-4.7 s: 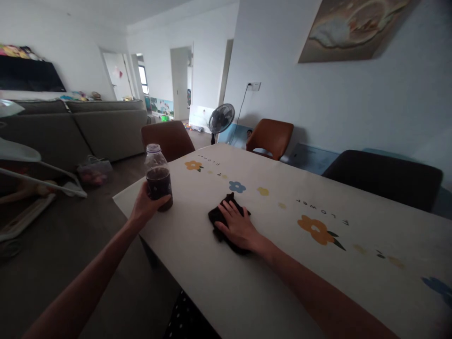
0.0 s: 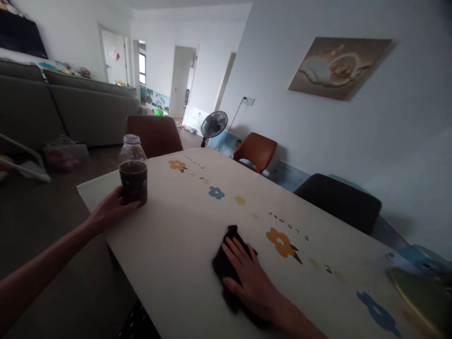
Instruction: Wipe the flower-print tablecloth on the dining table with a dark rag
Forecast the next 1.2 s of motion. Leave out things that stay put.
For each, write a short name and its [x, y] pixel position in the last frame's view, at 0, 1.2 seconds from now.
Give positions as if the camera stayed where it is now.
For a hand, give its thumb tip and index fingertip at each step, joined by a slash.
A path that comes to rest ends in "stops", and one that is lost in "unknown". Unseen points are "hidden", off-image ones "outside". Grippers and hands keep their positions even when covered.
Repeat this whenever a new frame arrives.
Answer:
dark rag: [236, 268] [170, 163]
right hand: [221, 279]/[218, 244] [157, 156]/[166, 153]

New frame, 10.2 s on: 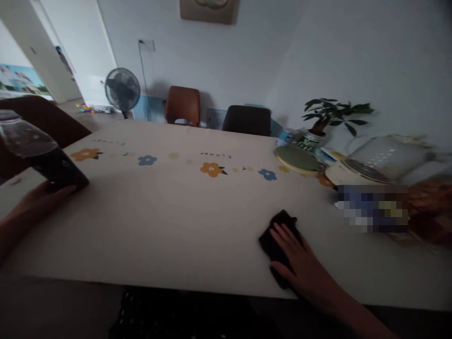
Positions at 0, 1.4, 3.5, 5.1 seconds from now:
dark rag: [281, 244] [82, 245] [175, 168] [262, 220]
right hand: [272, 260]/[268, 230] [70, 265]/[65, 252] [172, 169]/[172, 169] [262, 216]/[259, 219]

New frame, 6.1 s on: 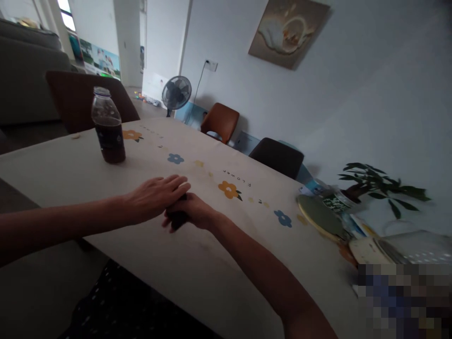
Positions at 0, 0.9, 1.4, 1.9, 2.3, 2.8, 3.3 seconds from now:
dark rag: [178, 217] [280, 189] [318, 220] [220, 136] [218, 160] [257, 180] [268, 230]
right hand: [164, 213]/[166, 211] [280, 190]/[276, 190] [318, 216]/[315, 216] [230, 138]/[231, 135] [219, 155]/[222, 156] [293, 171]/[291, 176] [315, 232]/[315, 236]

